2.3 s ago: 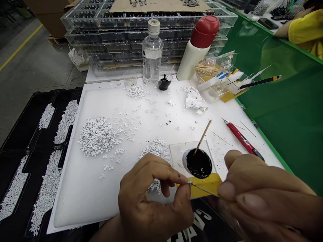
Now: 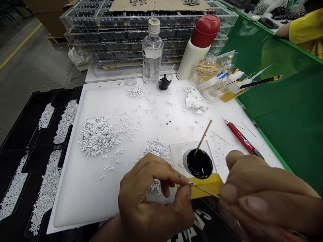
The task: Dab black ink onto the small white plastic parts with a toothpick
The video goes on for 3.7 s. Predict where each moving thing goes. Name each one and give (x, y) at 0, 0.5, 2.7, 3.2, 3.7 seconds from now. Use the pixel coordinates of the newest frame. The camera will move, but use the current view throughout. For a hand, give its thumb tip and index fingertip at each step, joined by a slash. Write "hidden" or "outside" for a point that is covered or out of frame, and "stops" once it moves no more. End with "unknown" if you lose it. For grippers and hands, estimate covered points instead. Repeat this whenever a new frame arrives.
ink-tipped wooden toothpick: (207, 192) (207, 193) hidden (217, 175) (209, 194)
right hand: (198, 217)/(230, 215) (205, 215)/(233, 212) unknown

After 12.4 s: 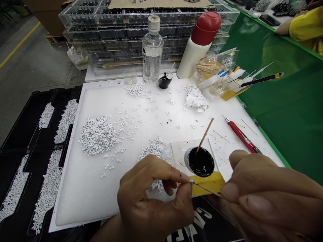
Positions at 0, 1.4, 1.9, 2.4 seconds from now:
small white plastic part: (192, 182) (193, 183) (194, 184) (196, 186)
ink-tipped wooden toothpick: (208, 190) hidden hidden (221, 198)
left hand: (180, 174)/(188, 184) (183, 179)/(188, 188) (182, 179)/(189, 190) (184, 180)/(193, 192)

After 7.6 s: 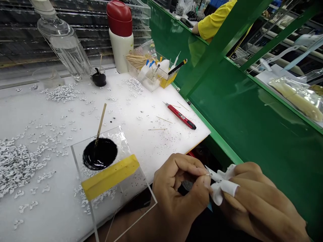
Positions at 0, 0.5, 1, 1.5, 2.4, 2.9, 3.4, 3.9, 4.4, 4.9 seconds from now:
small white plastic part: (209, 175) (208, 174) (207, 173) (208, 179) (209, 175) (211, 171) (209, 168) (208, 167) (208, 172) (207, 172)
ink-stained white cloth: (222, 184) (218, 180) (213, 177) (224, 175) (227, 142) (207, 126) (218, 140) (187, 120) stops
left hand: (212, 175)/(201, 178) (208, 168)/(201, 172) (211, 170)/(200, 172) (210, 176)/(199, 178) (215, 171)/(199, 174) (216, 167)/(202, 172) (210, 165)/(205, 169) (211, 162)/(205, 166) (215, 165)/(204, 157) (198, 170)/(206, 171)

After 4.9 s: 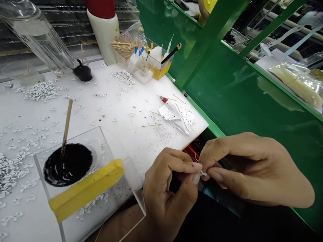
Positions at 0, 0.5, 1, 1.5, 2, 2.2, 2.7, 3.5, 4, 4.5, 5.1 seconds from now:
small white plastic part: (203, 173) (201, 171) (199, 172) (197, 173) (195, 168) (193, 167) (194, 167) (193, 169) (194, 170) (191, 171) (188, 172)
left hand: (193, 170)/(201, 173) (189, 168)/(197, 171) (192, 169)/(199, 174) (192, 167)/(193, 170) (187, 165)/(193, 172) (186, 164)/(192, 171) (192, 160)/(190, 165) (190, 163)/(188, 164) (191, 168)/(190, 169) (186, 166)/(186, 166) (186, 168)/(185, 171)
right hand: (203, 170)/(204, 178) (198, 170)/(200, 175) (198, 173)/(200, 176) (198, 174)/(199, 178) (195, 168)/(195, 172) (193, 170)/(197, 172) (194, 169)/(196, 173) (193, 168)/(198, 172) (190, 168)/(197, 175) (190, 171)/(197, 177) (189, 174)/(191, 176)

